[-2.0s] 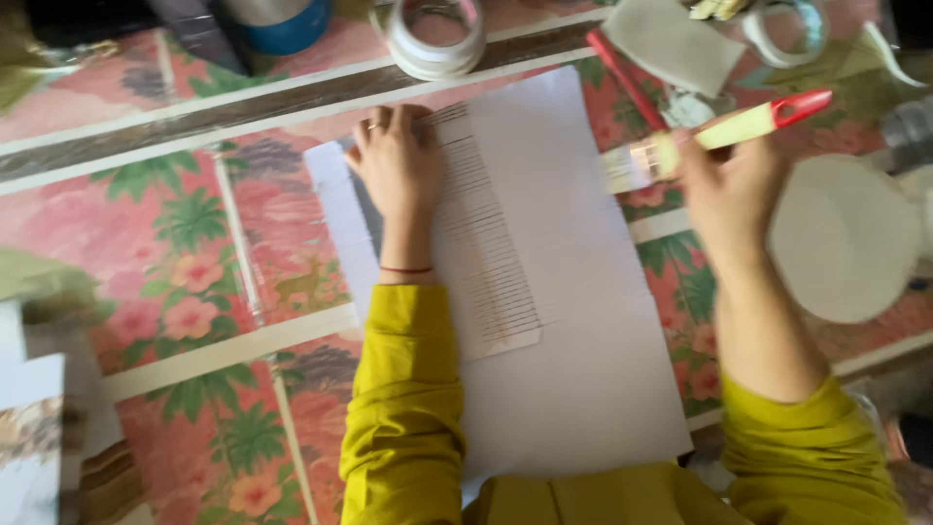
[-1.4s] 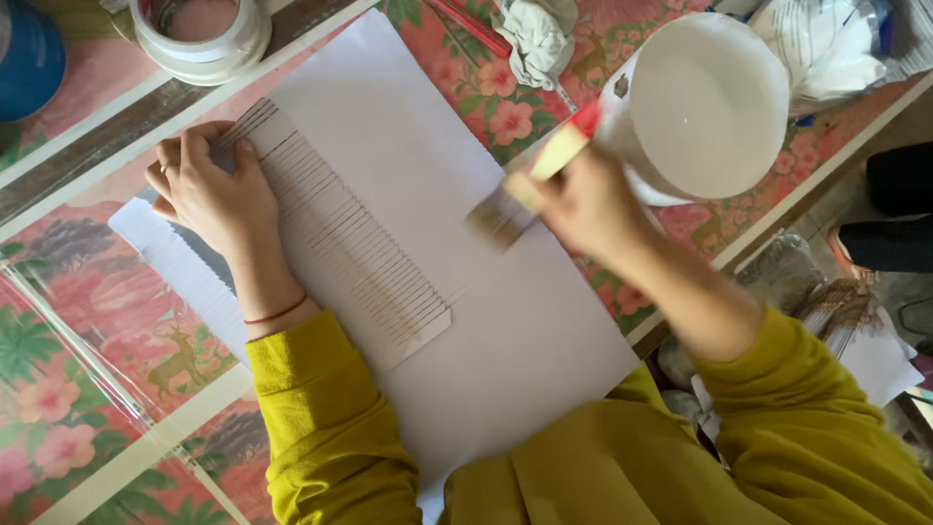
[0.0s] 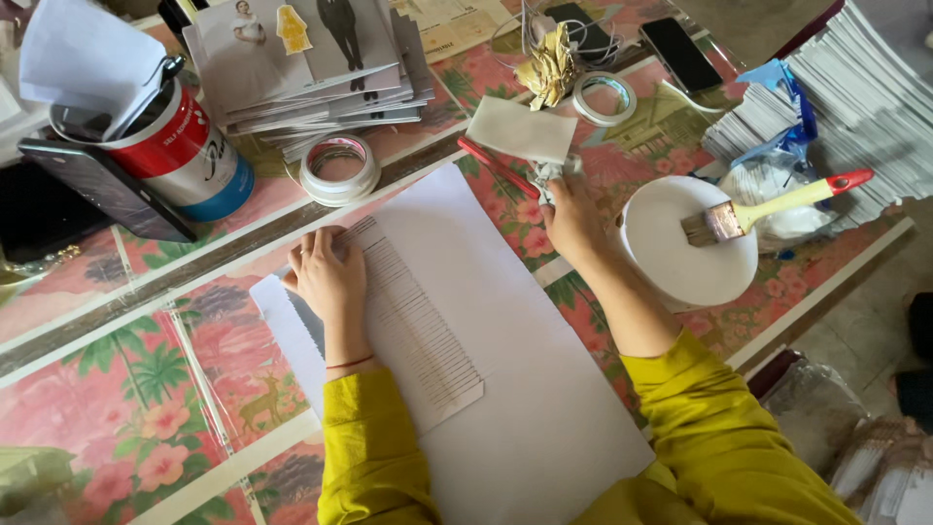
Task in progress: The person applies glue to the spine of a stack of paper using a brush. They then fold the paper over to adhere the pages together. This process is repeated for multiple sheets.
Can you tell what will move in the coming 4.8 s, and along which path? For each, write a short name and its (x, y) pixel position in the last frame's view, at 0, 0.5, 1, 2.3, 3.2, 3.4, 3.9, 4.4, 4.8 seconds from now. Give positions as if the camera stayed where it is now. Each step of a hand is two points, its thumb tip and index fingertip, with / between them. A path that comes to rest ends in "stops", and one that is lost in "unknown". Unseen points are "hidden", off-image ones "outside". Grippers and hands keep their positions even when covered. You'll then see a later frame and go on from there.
crumpled white rag: (555, 175) (582, 296) (462, 193) (774, 310) stops
red stick tool: (499, 168) (499, 168) (499, 168) (499, 168) (370, 229) (394, 306) (388, 290) (439, 375) (625, 379)
fanned stack of white sheets: (452, 350) (467, 391) (459, 383) (445, 349) (446, 366) stops
left hand: (350, 250)/(342, 237) (320, 276)/(315, 282) (316, 270)/(315, 273) (375, 247)/(346, 225) (432, 339)/(396, 304) (426, 345)/(395, 309) (433, 350)/(400, 313) (431, 361)/(404, 326) (432, 363)/(404, 331)
right hand: (544, 206)/(549, 181) (595, 338)/(573, 312) (476, 212)/(453, 200) (587, 327)/(579, 309) (380, 231)/(374, 222) (413, 315)/(397, 294) (400, 292)/(389, 280) (453, 381)/(444, 373) (640, 396)/(628, 365)

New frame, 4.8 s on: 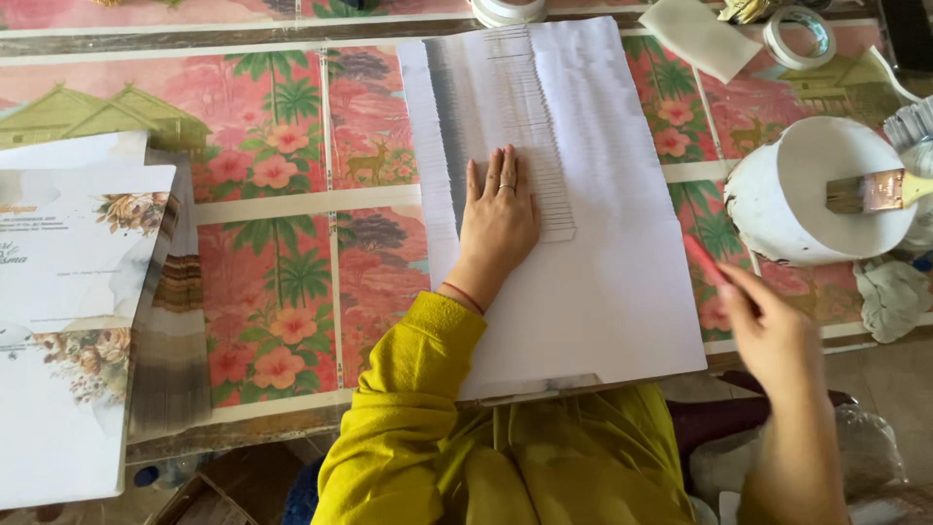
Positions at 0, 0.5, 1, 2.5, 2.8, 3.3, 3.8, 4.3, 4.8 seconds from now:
yellow brush with red tip: (898, 190) (898, 190) outside outside (805, 465) (656, 494) (807, 438) outside outside
red stick tool: (717, 274) (762, 296) stops
left hand: (533, 197)/(520, 157) (534, 197)/(533, 160) (535, 203)/(533, 165) (563, 218)/(554, 181) (586, 411)/(590, 339) (581, 396)/(603, 357) stops
right hand: (724, 295)/(724, 267) outside outside outside (815, 478)/(815, 476) (662, 491)/(661, 482) (836, 444)/(848, 435) outside outside

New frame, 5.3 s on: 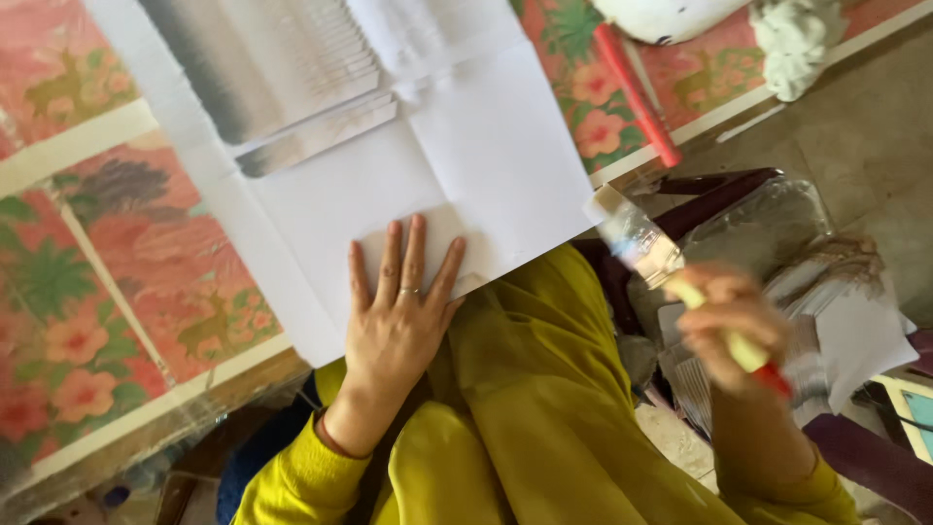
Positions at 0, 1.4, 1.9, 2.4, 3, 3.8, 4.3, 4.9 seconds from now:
yellow brush with red tip: (691, 295) (585, 292) (504, 267) (776, 284) (623, 335) (691, 270) (499, 274) (581, 259)
white floral invitation sheet: (423, 197) (412, 205) (349, 219) (243, 219) (301, 237) (302, 231) (253, 265) (249, 310)
white floral invitation sheet: hidden hidden (475, 170) (475, 170) (475, 170) (490, 175) (374, 227) (323, 281)
left hand: (468, 289)/(462, 240) (462, 294)/(467, 249) (425, 290)/(393, 229) (390, 322)/(395, 284) (439, 305)/(409, 297) (434, 310)/(415, 284) (406, 310)/(402, 293) (426, 337)/(449, 320)
right hand: (690, 323)/(689, 325) (505, 229)/(496, 209) (473, 237)/(458, 201) (820, 297)/(818, 238) (603, 350)/(600, 339) (687, 235)/(666, 242) (459, 247)/(446, 196) (536, 241)/(499, 201)

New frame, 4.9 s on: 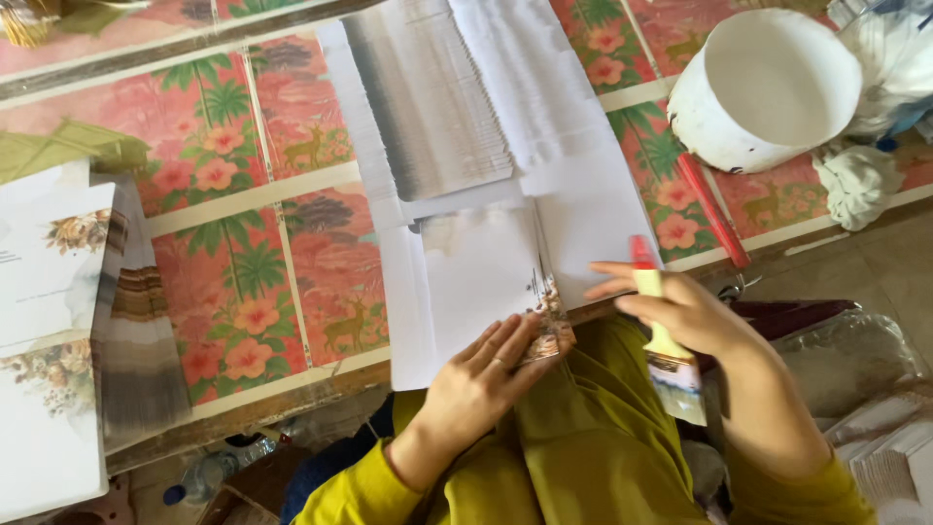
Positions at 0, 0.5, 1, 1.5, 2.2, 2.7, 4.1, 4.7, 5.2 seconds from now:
yellow brush with red tip: (659, 327) (832, 306) (743, 372) (649, 402) (674, 393) (782, 373) (734, 380) (782, 380) (686, 386)
white floral invitation sheet: (408, 306) (359, 297) (357, 310) (356, 307) (351, 309) (358, 312) (374, 312) (232, 271) (232, 258)
white floral invitation sheet: (481, 284) (432, 261) (433, 275) (441, 271) (439, 269) (436, 272) (448, 265) (289, 197) (288, 183)
white floral invitation sheet: (590, 241) (590, 241) (590, 241) (590, 241) (590, 241) (582, 239) (514, 228) (314, 185) (317, 176)
white floral invitation sheet: hidden hidden hidden hidden hidden hidden (588, 235) (588, 235) (534, 266)
left hand: (526, 359)/(548, 348) (515, 337)/(496, 317) (522, 345)/(495, 341) (527, 338)/(505, 331) (528, 340)/(505, 335) (508, 345)/(505, 323) (529, 342)/(517, 341) (328, 297)/(363, 265) (538, 337)/(562, 303)
right hand: (622, 304)/(591, 271) (912, 326)/(854, 300) (733, 378)/(742, 357) (633, 400)/(631, 386) (656, 395)/(659, 381) (789, 338)/(768, 337) (725, 383)/(723, 367) (784, 387)/(778, 366) (673, 400)/(678, 390)

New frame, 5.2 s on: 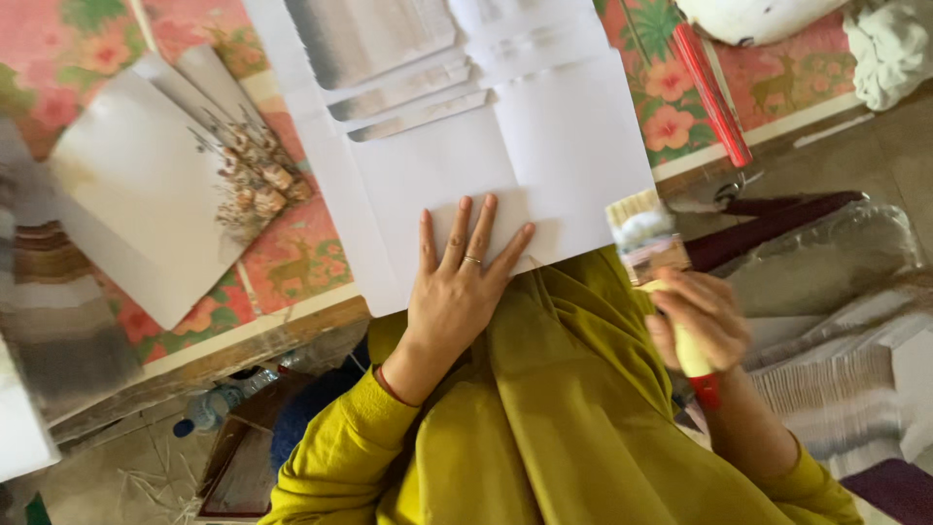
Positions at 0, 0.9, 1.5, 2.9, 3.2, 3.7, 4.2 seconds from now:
yellow brush with red tip: (669, 302) (687, 295) (647, 302) (698, 289) (604, 305) (621, 303) (757, 268)
white floral invitation sheet: (496, 182) (521, 170) (520, 186) (401, 188) (407, 200) (418, 200) (419, 198)
white floral invitation sheet: hidden hidden hidden (555, 145) (555, 145) (555, 145) (581, 149)
left hand: (508, 262)/(530, 223) (526, 268)/(547, 231) (542, 282)/(545, 252) (505, 268)/(472, 263) (512, 265)/(484, 252) (515, 267)/(489, 247) (501, 274)/(493, 253)
right hand: (654, 317)/(660, 306) (670, 305)/(669, 290) (609, 224)/(589, 178) (698, 310)/(696, 302) (596, 314)/(594, 300) (611, 313)/(609, 303) (737, 229)/(711, 219)

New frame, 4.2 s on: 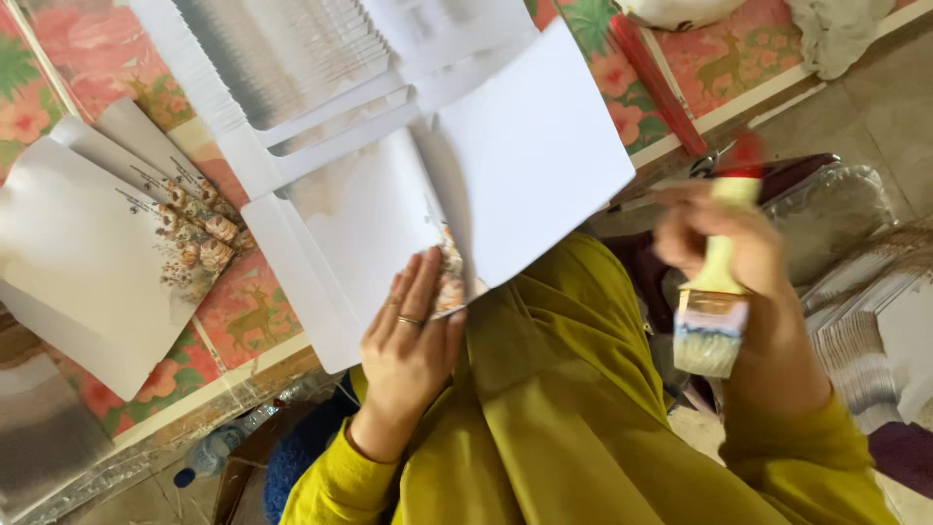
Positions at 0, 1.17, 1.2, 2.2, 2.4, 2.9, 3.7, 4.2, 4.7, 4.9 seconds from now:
yellow brush with red tip: (720, 260) (745, 212) (765, 204) (570, 320) (640, 291) (624, 289) (574, 263) (701, 276) (654, 283) (578, 324)
white floral invitation sheet: (357, 241) (275, 224) (255, 221) (347, 258) (338, 257) (350, 254) (371, 250) (319, 240) (326, 251) (329, 245)
white floral invitation sheet: (525, 160) (359, 153) (354, 141) (388, 186) (386, 181) (413, 182) (452, 186) (379, 163) stops
white floral invitation sheet: hidden (504, 156) (504, 156) (504, 156) (504, 156) (532, 172) (465, 193) (396, 157) (397, 161) (406, 159)
left hand: (459, 302)/(450, 280) (371, 341)/(377, 300) (396, 316)/(391, 300) (471, 292)/(454, 277) (466, 295)/(449, 281) (475, 299)/(457, 282) (457, 322)/(468, 304) (459, 293)/(427, 263) (462, 293)/(444, 273) (464, 292)/(445, 274)
right hand: (696, 221)/(668, 214) (831, 141)/(765, 109) (850, 171)/(778, 137) (576, 329)/(567, 321) (623, 298)/(622, 290) (577, 225)/(567, 213) (521, 241)/(521, 244) (706, 297)/(699, 276) (636, 297)/(633, 292) (577, 326)/(573, 329)

